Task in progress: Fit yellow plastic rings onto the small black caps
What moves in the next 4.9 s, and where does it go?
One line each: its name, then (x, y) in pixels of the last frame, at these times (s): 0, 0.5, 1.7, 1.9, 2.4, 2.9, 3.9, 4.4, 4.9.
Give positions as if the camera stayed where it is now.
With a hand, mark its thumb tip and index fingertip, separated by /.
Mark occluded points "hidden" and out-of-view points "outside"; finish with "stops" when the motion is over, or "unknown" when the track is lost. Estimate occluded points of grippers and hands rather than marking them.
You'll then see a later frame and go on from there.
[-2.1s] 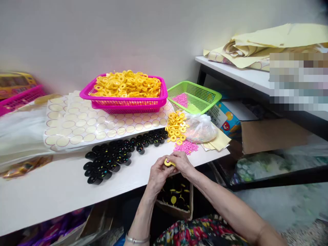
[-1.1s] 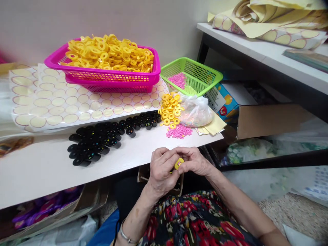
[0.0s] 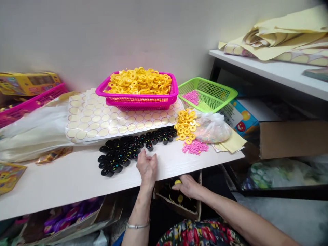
small black cap: (149, 146) (153, 147) (176, 157) stops
left hand: (154, 154)/(148, 149) (158, 147)/(152, 143) (181, 160)/(177, 154) (181, 160)/(178, 155) (181, 160)/(178, 155) (182, 160)/(179, 155) (180, 161)/(179, 156) (181, 161)/(175, 152) (181, 161)/(175, 152)
right hand: (174, 188)/(174, 181) (202, 156)/(200, 157) (192, 160)/(192, 163) (193, 159)/(193, 162) (195, 156)/(195, 160) (190, 155)/(188, 157) (179, 154)/(178, 156) (189, 141)/(188, 141) (189, 142)/(188, 142)

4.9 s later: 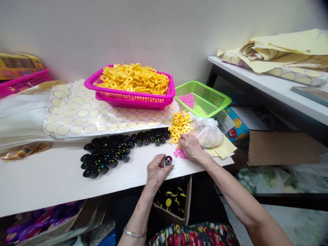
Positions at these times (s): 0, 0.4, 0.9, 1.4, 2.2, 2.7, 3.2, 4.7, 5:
yellow plastic ring with tab: hidden hidden (175, 158) (171, 151) (169, 159) (170, 157) (170, 161) (194, 191) (194, 189)
tiny pink plastic piece: (169, 161) (169, 161) hidden hidden hidden hidden hidden (194, 191) (194, 189)
left hand: (172, 165)/(167, 155) (172, 164)/(167, 156) (175, 159)/(173, 158) (171, 151)/(166, 149) (165, 157)/(165, 157) (169, 157)/(169, 157) (170, 154)/(170, 157) (202, 202)/(200, 189) (202, 201)/(200, 190)
right hand: (182, 146)/(181, 146) (182, 145)/(182, 145) (180, 160)/(175, 163) (186, 146)/(179, 143) (170, 164)/(169, 162) (168, 161)/(167, 160) (170, 154)/(167, 158) (194, 183)/(192, 184) (202, 189)/(194, 180)

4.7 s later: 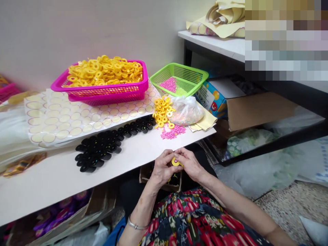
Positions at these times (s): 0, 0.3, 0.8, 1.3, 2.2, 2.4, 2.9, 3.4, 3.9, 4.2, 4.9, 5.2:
yellow plastic ring with tab: (175, 161) (174, 159) (180, 166) (177, 163) (152, 143) (152, 142) (152, 145) (152, 146) (153, 147) (155, 146) (154, 143) (153, 140)
left hand: (183, 167)/(181, 158) (181, 166)/(179, 159) (185, 169)/(184, 164) (183, 171)/(180, 162) (156, 149)/(155, 145) (156, 148)/(156, 146) (155, 152)/(155, 147) (150, 144)/(154, 144) (151, 143)/(154, 144) (152, 143)/(155, 144) (153, 140)/(155, 146) (152, 139)/(153, 144)
right hand: (174, 155)/(174, 156) (180, 157)/(175, 153) (186, 178)/(175, 157) (179, 176)/(171, 158) (153, 147)/(152, 149) (154, 145)/(153, 147) (153, 147)/(152, 149) (151, 147)/(149, 148) (151, 142)/(152, 145) (151, 141)/(153, 144) (148, 148)/(152, 146) (149, 147)/(152, 143)

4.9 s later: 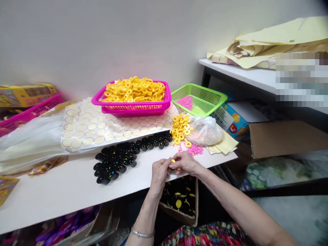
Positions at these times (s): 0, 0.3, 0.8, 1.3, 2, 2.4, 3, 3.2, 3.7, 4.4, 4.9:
yellow plastic ring with tab: (173, 161) (172, 158) (175, 163) (184, 178) (194, 188) (197, 188) (192, 190) (188, 188) (187, 195) hidden hidden
small black cap: hidden hidden hidden hidden (135, 164) (135, 164) (135, 164) (135, 164) (135, 164) (130, 167) (159, 166)
left hand: (172, 158)/(173, 165) (172, 156)/(172, 162) (175, 172)/(176, 162) (188, 185)/(188, 175) (195, 190)/(198, 183) (194, 191)/(201, 187) (192, 190)/(197, 188) (192, 191)/(192, 186) (184, 200)/(191, 192) (138, 160)/(134, 166) (161, 168)/(159, 167)
right hand: (169, 167)/(171, 164) (169, 166)/(171, 161) (172, 165)/(175, 164) (201, 191)/(187, 172) (195, 197)/(189, 180) (193, 195)/(191, 181) (188, 198)/(184, 184) (188, 198)/(182, 181) (184, 203)/(177, 191) (181, 175)/(181, 179) (179, 161)/(178, 164)

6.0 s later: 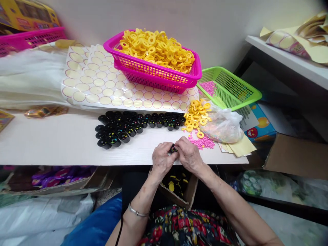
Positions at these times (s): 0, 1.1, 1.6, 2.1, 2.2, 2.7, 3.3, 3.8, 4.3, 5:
yellow plastic ring with tab: hidden (199, 133) (200, 132) (198, 129) (197, 129) (177, 146) (175, 145) (175, 147) (175, 146) (185, 161)
tiny pink plastic piece: hidden (173, 149) (173, 148) (174, 147) (174, 147) hidden hidden (174, 146) (174, 146) (184, 160)
left hand: (175, 152)/(176, 147) (177, 153)/(173, 142) (175, 152)/(172, 142) (175, 154)/(172, 142) (175, 156)/(172, 141) (164, 147)/(163, 145) (175, 142)/(174, 147) (175, 142)/(173, 149) (174, 142)/(172, 149) (190, 170)/(186, 158)
right hand: (179, 147)/(175, 149) (200, 140)/(196, 140) (203, 136)/(201, 137) (199, 135)/(199, 128) (200, 135)/(199, 129) (178, 148)/(177, 149) (174, 148)/(172, 147) (177, 140)/(173, 144) (176, 139)/(174, 144) (189, 148)/(186, 158)

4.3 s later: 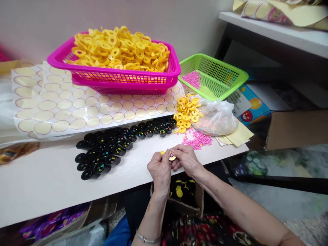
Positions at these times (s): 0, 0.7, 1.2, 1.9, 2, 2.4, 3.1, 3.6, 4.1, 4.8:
yellow plastic ring with tab: (172, 156) (186, 173) (209, 190) (196, 194) (187, 182) hidden hidden hidden hidden hidden
small black cap: hidden (163, 134) (163, 134) (163, 134) (163, 134) (160, 135) (170, 152) stops
tiny pink plastic piece: (171, 155) (184, 170) hidden hidden hidden hidden hidden hidden hidden hidden
left hand: (169, 153)/(170, 161) (193, 182)/(186, 168) (216, 200)/(214, 186) (190, 185)/(188, 170) (172, 157)/(168, 151) (168, 134)/(164, 140) (174, 156)/(171, 153) stops
right hand: (171, 150)/(170, 154) (186, 158)/(186, 168) (218, 205)/(197, 186) (195, 207)/(185, 192) (186, 195)/(180, 183) (193, 168)/(193, 172) (187, 152)/(184, 155) (192, 155)/(191, 158) (192, 159)/(192, 161) (187, 158)/(188, 162)

